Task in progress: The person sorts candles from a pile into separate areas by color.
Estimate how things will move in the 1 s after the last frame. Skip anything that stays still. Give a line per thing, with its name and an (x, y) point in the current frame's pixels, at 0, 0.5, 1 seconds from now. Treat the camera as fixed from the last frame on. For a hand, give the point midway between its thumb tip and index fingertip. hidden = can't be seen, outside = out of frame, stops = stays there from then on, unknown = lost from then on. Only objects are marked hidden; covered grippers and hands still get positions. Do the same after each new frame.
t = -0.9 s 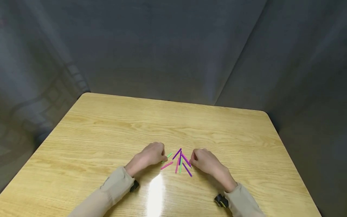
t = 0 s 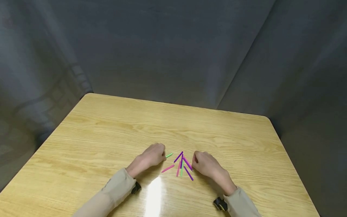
green candle: (169, 156) (173, 140) (179, 132)
left hand: (166, 161) (172, 145) (177, 136)
right hand: (197, 165) (195, 165) (188, 172)

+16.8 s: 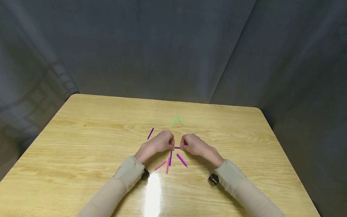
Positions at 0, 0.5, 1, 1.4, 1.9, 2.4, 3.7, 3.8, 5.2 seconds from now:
purple candle: (177, 148) (178, 147) (177, 148) (175, 145) (166, 136) (158, 132) stops
left hand: (175, 150) (175, 149) (171, 148) (168, 146) (160, 140) (153, 137) (152, 137) (152, 137) (152, 134)
right hand: (183, 148) (184, 148) (184, 148) (184, 148) (181, 152) (181, 156) (184, 164) stops

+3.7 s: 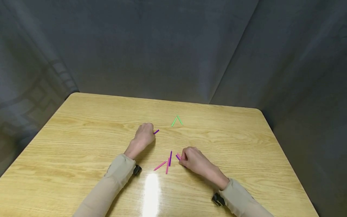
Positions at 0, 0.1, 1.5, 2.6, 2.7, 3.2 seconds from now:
purple candle: (178, 158) (178, 158) (179, 160) (181, 147) (180, 148) hidden
left hand: (152, 137) (152, 137) (152, 133) (168, 142) (169, 144) unknown
right hand: (183, 164) (183, 164) (186, 165) (188, 150) (185, 149) unknown

